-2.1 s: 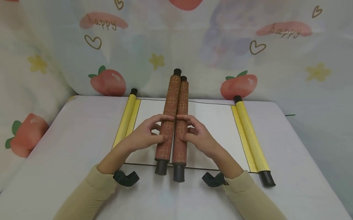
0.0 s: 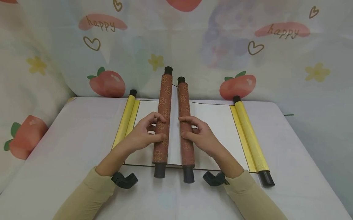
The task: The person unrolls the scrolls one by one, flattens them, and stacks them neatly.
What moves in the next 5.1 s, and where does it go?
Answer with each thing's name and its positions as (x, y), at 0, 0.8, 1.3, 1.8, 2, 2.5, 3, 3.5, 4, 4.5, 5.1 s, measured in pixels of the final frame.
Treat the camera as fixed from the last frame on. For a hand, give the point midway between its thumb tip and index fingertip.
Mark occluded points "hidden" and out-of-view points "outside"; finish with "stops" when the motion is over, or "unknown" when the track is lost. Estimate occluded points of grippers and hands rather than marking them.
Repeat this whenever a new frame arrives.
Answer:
reddish-brown patterned scroll: (174, 122) (175, 122) (177, 121) (178, 121) (178, 121) (179, 121) (179, 120) (179, 121) stops
left hand: (172, 129) (172, 129) (170, 127) (170, 127) (169, 127) (169, 126) (168, 125) (167, 125) (167, 124) (165, 123) (164, 122)
right hand: (186, 126) (189, 125) (192, 122) (194, 121) (195, 122) (196, 123) (196, 123) (197, 124) (202, 122) stops

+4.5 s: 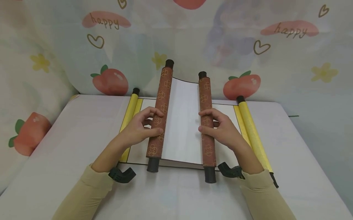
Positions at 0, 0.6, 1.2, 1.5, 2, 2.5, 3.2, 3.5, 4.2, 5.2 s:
reddish-brown patterned scroll: (184, 119) (184, 118) (184, 118) (184, 119) (184, 119) (185, 123) (191, 122) stops
left hand: (169, 123) (167, 122) (166, 121) (166, 120) (164, 119) (165, 120) (166, 121) (165, 121) (164, 120) (162, 119)
right hand: (206, 121) (208, 121) (210, 120) (208, 123) (211, 122) (214, 126) (220, 125) (224, 122) (226, 121) (229, 120)

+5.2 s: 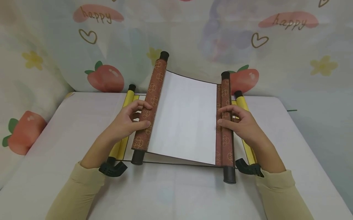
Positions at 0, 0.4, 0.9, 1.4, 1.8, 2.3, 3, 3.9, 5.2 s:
reddish-brown patterned scroll: (186, 117) (190, 115) (189, 117) (188, 117) (189, 117) (191, 122) (186, 123) (187, 125) (190, 124)
left hand: (157, 116) (157, 116) (158, 120) (154, 121) (158, 123) (159, 125) (150, 128) (147, 129) (147, 127)
right hand: (225, 116) (230, 113) (230, 112) (232, 111) (233, 111) (236, 111) (239, 115) (242, 117) (250, 120)

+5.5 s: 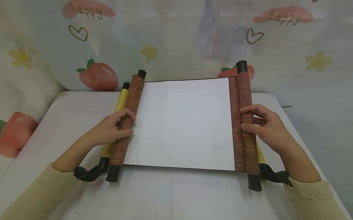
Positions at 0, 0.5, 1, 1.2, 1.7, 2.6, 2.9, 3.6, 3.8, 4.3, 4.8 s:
reddish-brown patterned scroll: (186, 122) (186, 123) (184, 123) (182, 123) (181, 123) (179, 122) (178, 123) (176, 124) stops
left hand: (141, 126) (138, 124) (134, 124) (131, 124) (131, 125) (126, 124) (120, 121) (117, 123) (113, 122) (113, 123) (108, 124)
right hand: (246, 117) (249, 119) (249, 119) (249, 119) (249, 120) (251, 120) (252, 121) stops

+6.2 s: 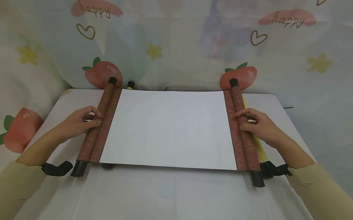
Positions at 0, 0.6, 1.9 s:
right hand: (243, 121) (238, 120) (231, 120)

